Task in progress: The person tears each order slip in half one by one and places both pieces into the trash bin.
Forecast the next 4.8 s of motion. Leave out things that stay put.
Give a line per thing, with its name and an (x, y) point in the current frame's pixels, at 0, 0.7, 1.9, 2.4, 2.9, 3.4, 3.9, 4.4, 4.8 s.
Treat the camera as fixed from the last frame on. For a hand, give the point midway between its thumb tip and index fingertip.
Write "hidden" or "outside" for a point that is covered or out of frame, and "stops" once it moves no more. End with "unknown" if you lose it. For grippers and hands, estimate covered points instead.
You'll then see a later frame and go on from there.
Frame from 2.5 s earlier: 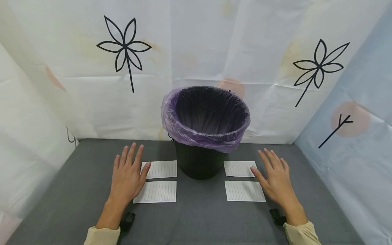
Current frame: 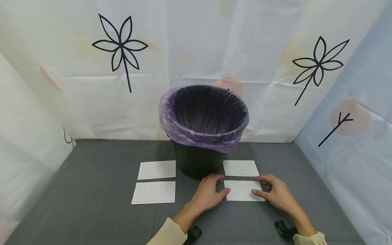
white lined order slip: (244, 191) (244, 193) (240, 194) (233, 189) (224, 186) (220, 184) (217, 183) (217, 184) (217, 186)
left hand: (226, 184) (232, 191) (230, 187) (227, 183) (220, 179) (217, 177) stops
right hand: (253, 186) (249, 191) (242, 186) (235, 182) (227, 178) (222, 178) (218, 177) stops

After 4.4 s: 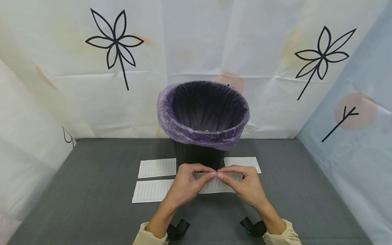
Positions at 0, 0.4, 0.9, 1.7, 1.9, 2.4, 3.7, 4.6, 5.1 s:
white lined order slip: (217, 183) (217, 186) (216, 168) (212, 132) (208, 124) (181, 108) hidden hidden hidden
left hand: (216, 176) (216, 175) (214, 153) (209, 114) (201, 103) (183, 86) (191, 92) (187, 131) (175, 154)
right hand: (217, 176) (218, 177) (218, 155) (217, 117) (222, 112) (230, 95) (220, 95) (235, 129) (210, 164)

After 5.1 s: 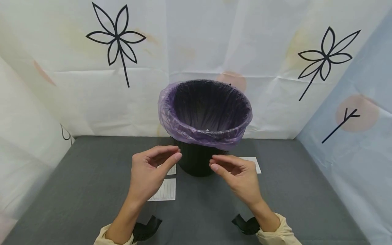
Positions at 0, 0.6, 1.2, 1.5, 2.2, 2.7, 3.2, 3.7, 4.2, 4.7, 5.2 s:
white lined order slip: (160, 191) (160, 191) (160, 191) (156, 192) (154, 196) (155, 196) (159, 194) (161, 194) (163, 194) hidden (189, 175)
left hand: (178, 154) (161, 170) (151, 177) (151, 182) (152, 189) (153, 183) (157, 177) (165, 178) (171, 180) (177, 176) (190, 164)
right hand: (213, 164) (182, 174) (166, 176) (166, 179) (164, 184) (165, 183) (167, 182) (173, 179) (174, 179) (182, 175) (198, 163)

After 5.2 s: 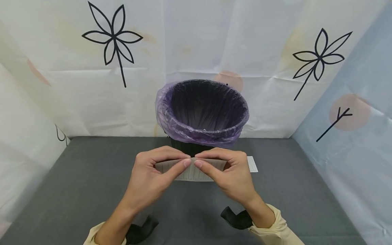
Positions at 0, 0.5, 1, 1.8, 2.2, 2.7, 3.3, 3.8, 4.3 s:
white lined order slip: (192, 171) (204, 146) (208, 137) (185, 117) (188, 100) (201, 120) hidden hidden hidden
left hand: (189, 163) (200, 137) (207, 122) (187, 96) (186, 80) (193, 90) (177, 117) (158, 148) (150, 156)
right hand: (196, 162) (207, 136) (213, 126) (238, 106) (236, 86) (218, 96) (220, 122) (209, 161) (202, 175)

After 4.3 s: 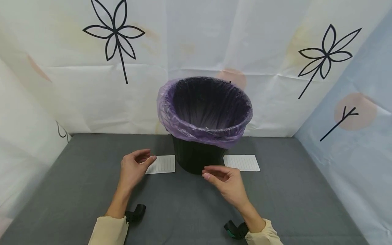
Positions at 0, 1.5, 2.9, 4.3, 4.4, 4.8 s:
white lined order slip: (158, 165) (163, 180) (199, 190) (200, 182) (200, 179) (182, 177)
left hand: (151, 154) (156, 178) (197, 182) (189, 173) (187, 171) (178, 164)
right hand: (204, 174) (196, 182) (200, 181) (209, 172) (212, 170) (225, 162)

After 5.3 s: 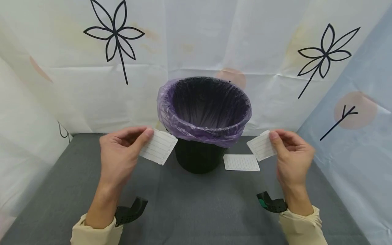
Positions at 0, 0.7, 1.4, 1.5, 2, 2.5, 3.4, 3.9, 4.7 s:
white lined order slip: (158, 146) (191, 102) (200, 111) (210, 125) hidden hidden hidden hidden hidden
white lined order slip: (241, 163) (241, 163) (241, 163) (241, 163) (241, 163) (241, 163) (241, 163) (245, 162) (249, 167)
left hand: (150, 131) (180, 85) (188, 89) (187, 90) (193, 108) (206, 146) (234, 167) (237, 160) (238, 165)
right hand: (271, 132) (250, 85) (233, 90) (234, 91) (250, 101) (260, 129) (251, 152) (250, 155) (248, 165)

